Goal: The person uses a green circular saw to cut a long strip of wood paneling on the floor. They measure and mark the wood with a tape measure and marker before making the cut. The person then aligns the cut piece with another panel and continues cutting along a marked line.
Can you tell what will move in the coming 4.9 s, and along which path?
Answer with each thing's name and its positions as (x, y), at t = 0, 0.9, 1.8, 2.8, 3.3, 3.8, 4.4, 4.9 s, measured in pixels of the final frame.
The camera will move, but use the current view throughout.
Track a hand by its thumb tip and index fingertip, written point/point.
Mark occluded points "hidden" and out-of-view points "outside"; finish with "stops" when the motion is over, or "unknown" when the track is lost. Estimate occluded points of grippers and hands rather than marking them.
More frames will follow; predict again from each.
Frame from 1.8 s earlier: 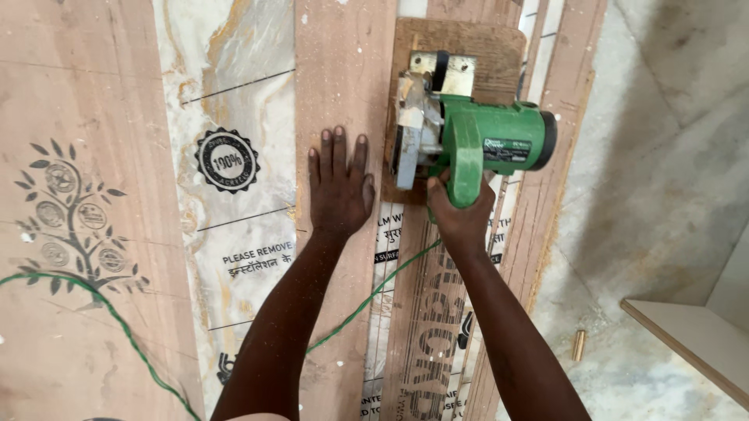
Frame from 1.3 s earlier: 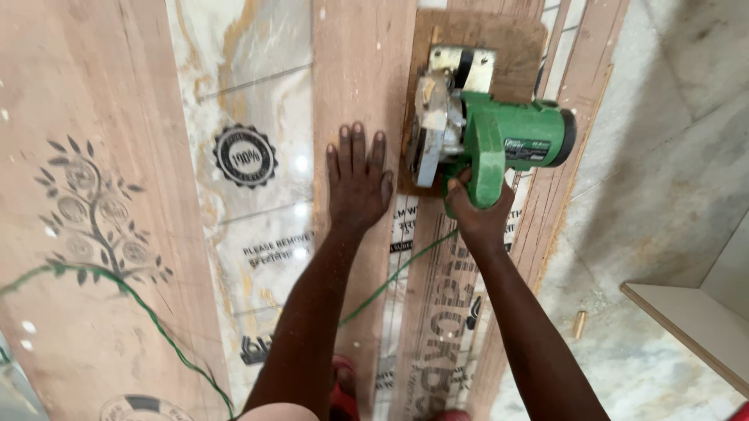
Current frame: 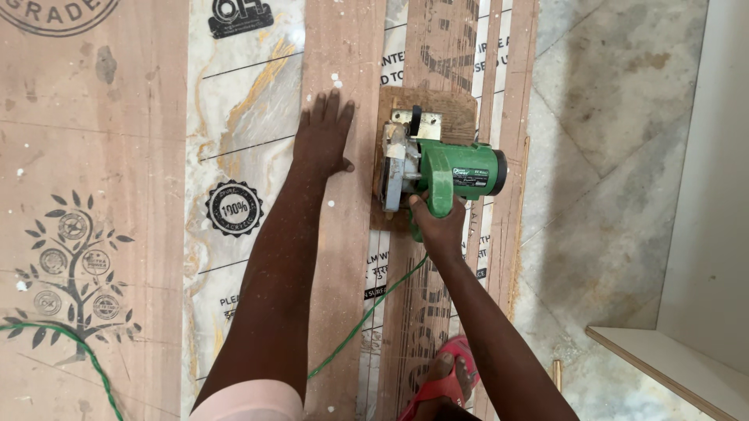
green circular saw: (437, 164) (437, 154) (438, 137) (441, 100) (443, 79) (441, 82) (443, 88) (443, 69)
green power cord: (363, 318) (363, 318) (363, 318) (363, 318) (363, 318) (405, 264) (200, 136) (220, 61)
left hand: (350, 171)/(349, 102) (350, 176)/(358, 97) (349, 176)/(359, 97) (351, 164)/(358, 82) (411, 222)/(406, 200) (401, 293)/(400, 280) (184, 141)/(181, 142) (335, 102)/(310, 41)
right hand: (412, 199)/(419, 204) (417, 191)/(424, 196) (417, 172)/(424, 178) (422, 132)/(428, 135) (425, 104)/(433, 109) (424, 106)/(431, 110) (426, 110)/(433, 114) (425, 96)/(431, 100)

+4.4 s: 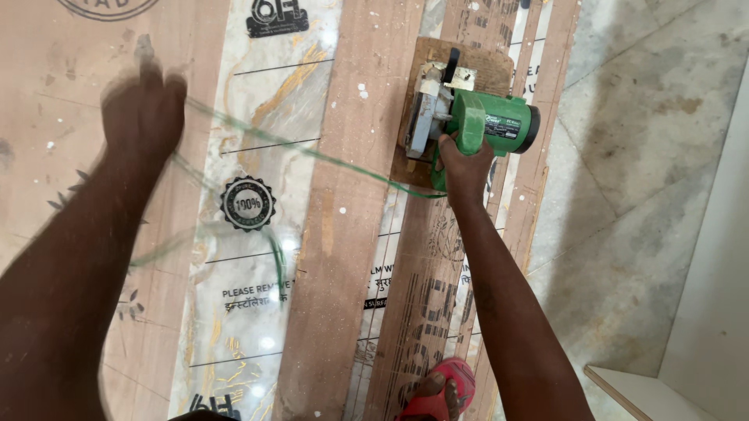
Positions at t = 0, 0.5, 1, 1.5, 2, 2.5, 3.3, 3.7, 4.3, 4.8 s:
green circular saw: (467, 117) (473, 99) (472, 110) (471, 126) (475, 130) (487, 129) (492, 119) (492, 118) (489, 112) (494, 109)
green power cord: (193, 103) (228, 72) stops
left hand: (176, 95)/(173, 94) (351, 93)/(341, 21) (360, 122)/(350, 31) (360, 152)/(348, 66) (356, 160)/(349, 76) (370, 124)/(373, 29) (379, 110)/(395, 10) (379, 96)/(396, 19) (373, 125)/(392, 29) (377, 129)/(395, 37)
right hand: (443, 135)/(448, 141) (446, 122)/(452, 127) (444, 138)/(449, 142) (442, 155)/(448, 159) (447, 162)/(452, 166) (456, 163)/(460, 168) (461, 156)/(466, 159) (461, 152)/(467, 154) (462, 144)/(467, 149) (468, 139)/(472, 144)

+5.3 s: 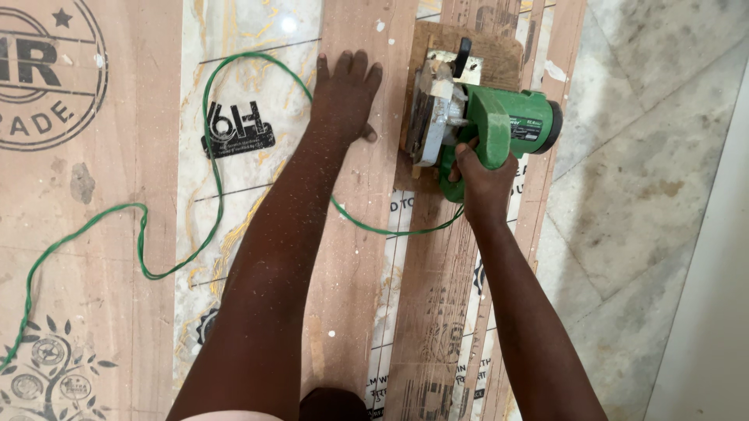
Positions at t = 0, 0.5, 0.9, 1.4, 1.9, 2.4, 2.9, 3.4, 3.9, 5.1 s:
green circular saw: (482, 117) (476, 120) (475, 122) (478, 117) (477, 118) (480, 116) (480, 108) (480, 122) (469, 146) (461, 184)
left hand: (370, 140)/(375, 62) (355, 105)/(376, 13) (360, 71)/(381, 25) (370, 89)/(384, 42) (372, 76)/(380, 48) (372, 86)/(389, 33) (368, 88)/(390, 31) (351, 144)/(379, 57) (354, 139)/(375, 81) (340, 237)/(371, 145)
right hand: (459, 148)/(462, 153) (455, 152)/(458, 157) (451, 153)/(455, 157) (455, 150)/(458, 156) (454, 147)/(457, 152) (456, 145)/(460, 150) (456, 139)/(459, 144) (450, 163)/(454, 168) (437, 192)/(444, 196) (426, 238)/(436, 243)

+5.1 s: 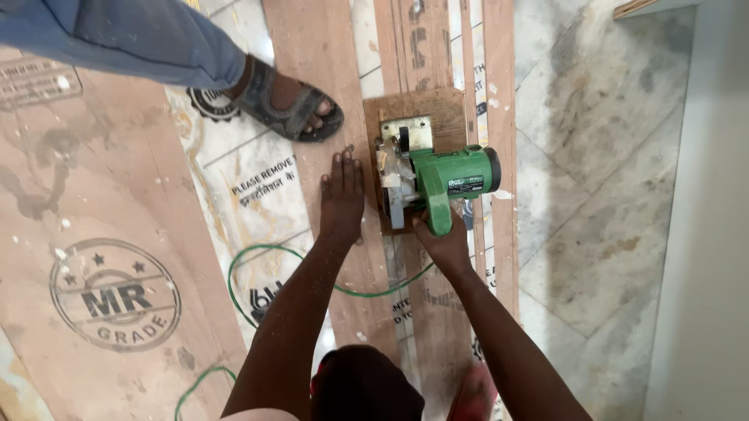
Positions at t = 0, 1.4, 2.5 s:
green circular saw: (429, 171) (421, 171) (420, 195)
left hand: (356, 235)/(354, 160) (444, 225)/(435, 192) (454, 242)/(443, 217)
right hand: (414, 221)/(423, 222) (411, 211)/(420, 192) (422, 218)/(439, 197)

